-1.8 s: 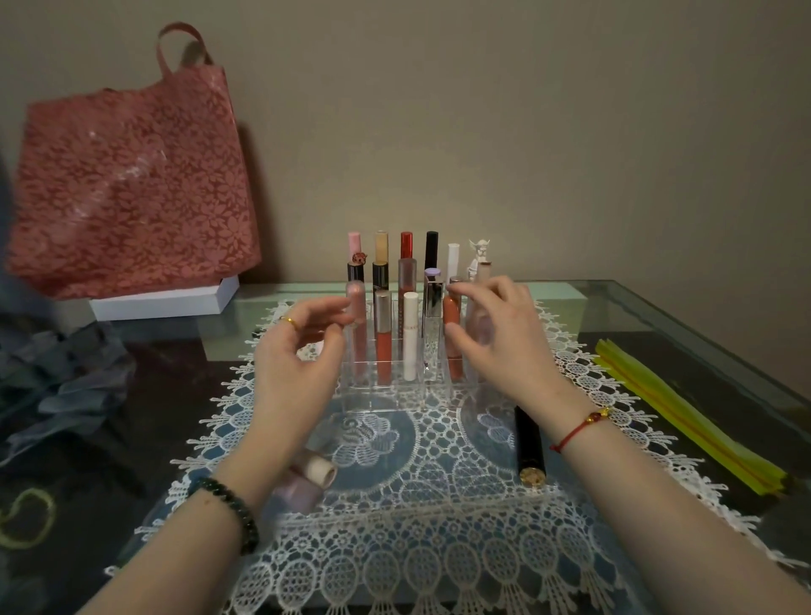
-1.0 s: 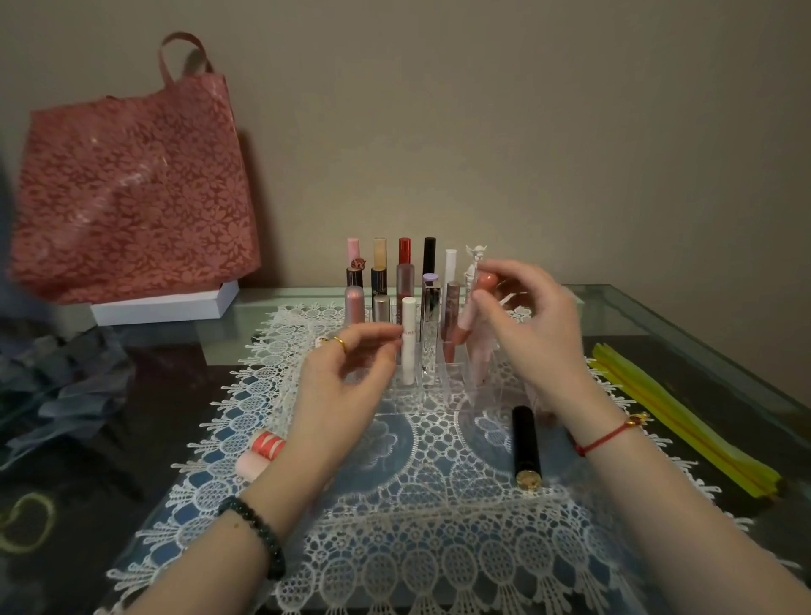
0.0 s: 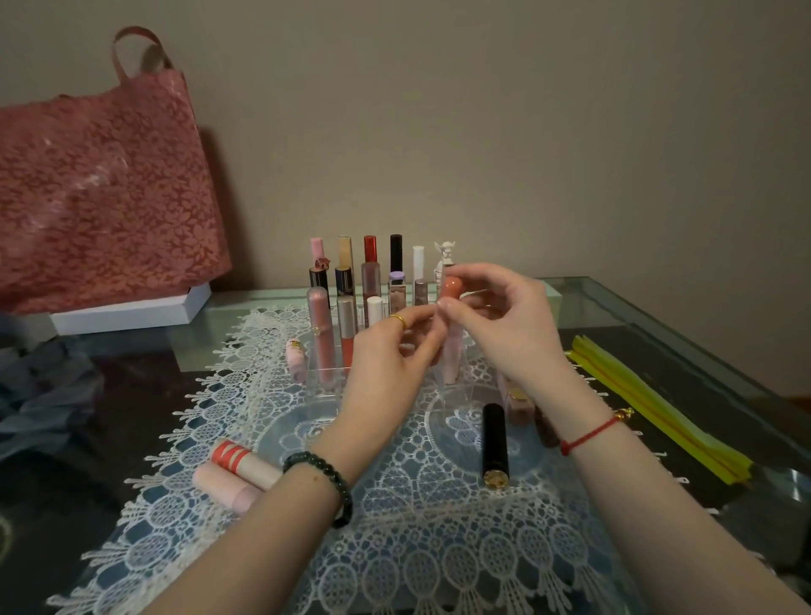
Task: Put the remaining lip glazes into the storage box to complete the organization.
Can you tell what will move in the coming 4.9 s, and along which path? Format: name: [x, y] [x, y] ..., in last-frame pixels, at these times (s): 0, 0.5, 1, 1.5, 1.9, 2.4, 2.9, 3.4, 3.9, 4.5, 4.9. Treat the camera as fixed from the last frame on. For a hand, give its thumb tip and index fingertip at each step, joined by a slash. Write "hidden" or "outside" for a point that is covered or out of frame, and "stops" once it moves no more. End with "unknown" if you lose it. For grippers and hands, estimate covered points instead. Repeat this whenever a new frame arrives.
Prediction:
peach lip glaze with orange cap: [449, 313] [422, 325] [410, 346] [410, 347] [409, 349] [357, 347] stops
cream lip glaze with red stripes: [251, 467] [251, 467] [251, 467] [251, 467] [251, 467] [251, 467] [251, 467] [224, 486] [239, 461] [311, 350] [312, 369]
left hand: [452, 322]/[450, 302] [344, 297]/[366, 291] [295, 355]/[302, 344] [310, 374]/[314, 361] [312, 378]/[315, 362] [300, 362]/[304, 350] [244, 436]/[269, 417] [224, 466]/[263, 441] [247, 462]/[267, 441] [328, 372]/[328, 350] [328, 375]/[326, 353]
right hand: [439, 302]/[439, 269] [421, 311]/[422, 276] [415, 320]/[417, 286] [417, 317]/[417, 288] [419, 314]/[419, 287] [427, 293]/[423, 268] [268, 470]/[246, 427] [254, 506]/[239, 469] [284, 457]/[256, 440] [320, 336]/[314, 306] [314, 352]/[308, 328]

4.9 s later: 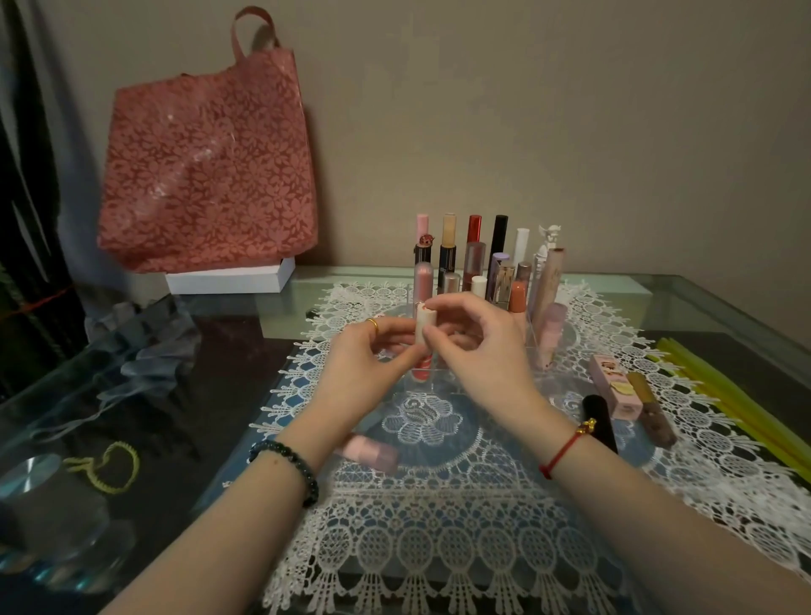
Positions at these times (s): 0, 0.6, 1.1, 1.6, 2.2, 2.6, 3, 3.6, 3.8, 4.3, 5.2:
pink lip glaze with lilac cap: [364, 450] [364, 450] [364, 450] [355, 444] [462, 306] [460, 323] [452, 344] [446, 356] stops
pink lip glaze with lilac cap: [385, 332] [385, 332] [385, 332] [385, 332] [385, 332] [385, 332] [385, 332] [385, 332] [385, 332] [389, 337] [456, 319]
left hand: [432, 349]/[429, 327] [408, 332]/[406, 310] [358, 422]/[367, 388] [360, 464]/[370, 435] [471, 323]/[468, 296] [466, 341]/[463, 292] [451, 339]/[456, 288] [379, 305]/[382, 271] [368, 311]/[362, 280] [403, 354]/[408, 325] [438, 274]/[494, 333]
right hand: [422, 324]/[420, 301] [422, 332]/[417, 308] [362, 455]/[346, 409] [370, 456]/[378, 442] [464, 312]/[480, 266] [459, 318]/[468, 281] [445, 338]/[451, 305] [445, 344]/[448, 314] [472, 323]/[470, 305] [496, 309]/[492, 297] [477, 300]/[472, 253]

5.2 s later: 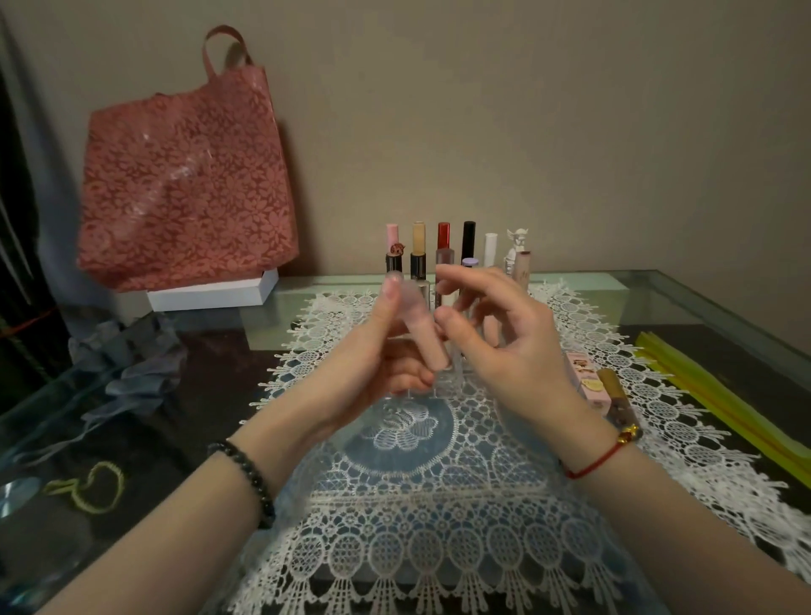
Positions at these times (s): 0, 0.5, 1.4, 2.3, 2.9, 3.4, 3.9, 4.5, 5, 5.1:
pink lip glaze with lilac cap: [421, 326] [470, 300] [450, 357] stops
square pink cartoon-print lip glaze: [589, 382] [589, 382] [589, 382] [589, 382] [585, 377] [588, 354] [516, 305] [478, 346] [477, 355] [478, 355]
left hand: [396, 285]/[459, 338] [395, 298]/[425, 309] [416, 387]/[387, 323] stops
right hand: [437, 308]/[432, 262] [468, 295]/[475, 258] [447, 340]/[450, 315] [542, 263]/[547, 245] [559, 355]/[588, 377] [573, 322]/[596, 326] [503, 287]/[513, 258] [469, 333]/[468, 306] [470, 338]/[469, 315] [470, 338]/[469, 313]

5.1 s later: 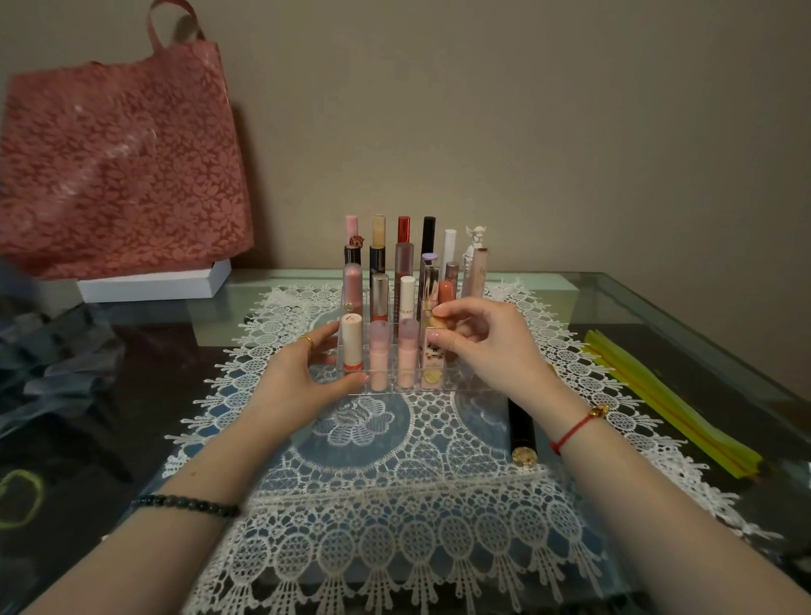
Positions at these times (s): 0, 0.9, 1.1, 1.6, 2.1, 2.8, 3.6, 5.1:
black lipstick with gold end: [521, 429] [521, 429] [529, 421] [498, 304] [474, 325] [458, 351] stops
brown lip glaze with gold cap: [573, 400] [573, 400] [573, 400] [573, 400] [573, 400] [573, 400] [573, 400] [497, 327]
right hand: [427, 332]/[427, 308] [483, 399]/[509, 364] [489, 404]/[504, 371] [477, 288]/[503, 264] [467, 313]/[473, 285] [451, 339]/[460, 311] [542, 331]/[553, 312] [491, 313]/[498, 286]

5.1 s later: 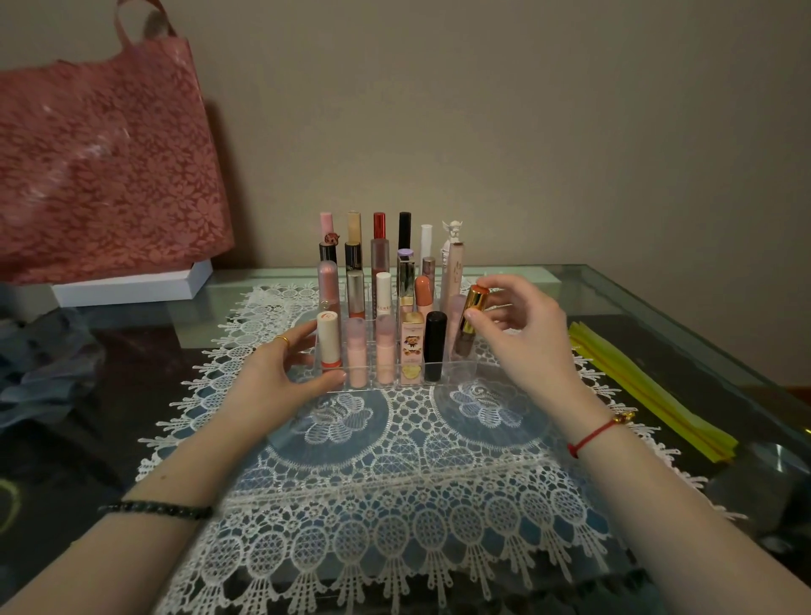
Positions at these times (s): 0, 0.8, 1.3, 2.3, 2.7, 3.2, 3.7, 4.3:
brown lip glaze with gold cap: [470, 321] [459, 340] stops
right hand: [466, 307]/[472, 280] [454, 330]/[458, 301] [450, 270]/[439, 251] [421, 283]/[419, 273] [419, 279]/[419, 271] [419, 276]/[417, 272] [471, 253]/[466, 252] [479, 293]/[461, 277]

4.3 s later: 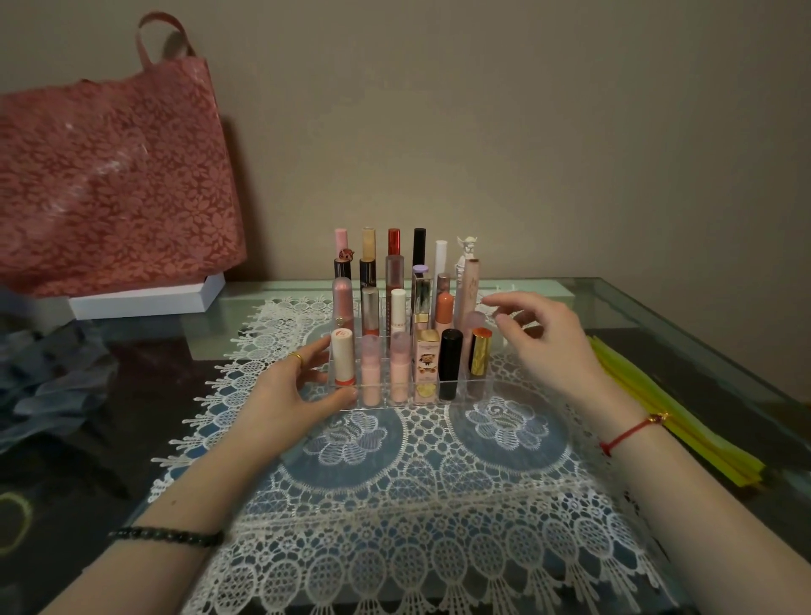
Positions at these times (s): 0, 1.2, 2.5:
left hand: [360, 395]/[336, 331] [348, 365]/[344, 339] [361, 401]/[351, 365]
right hand: [495, 310]/[477, 294] [470, 361]/[473, 328] [462, 395]/[470, 348]

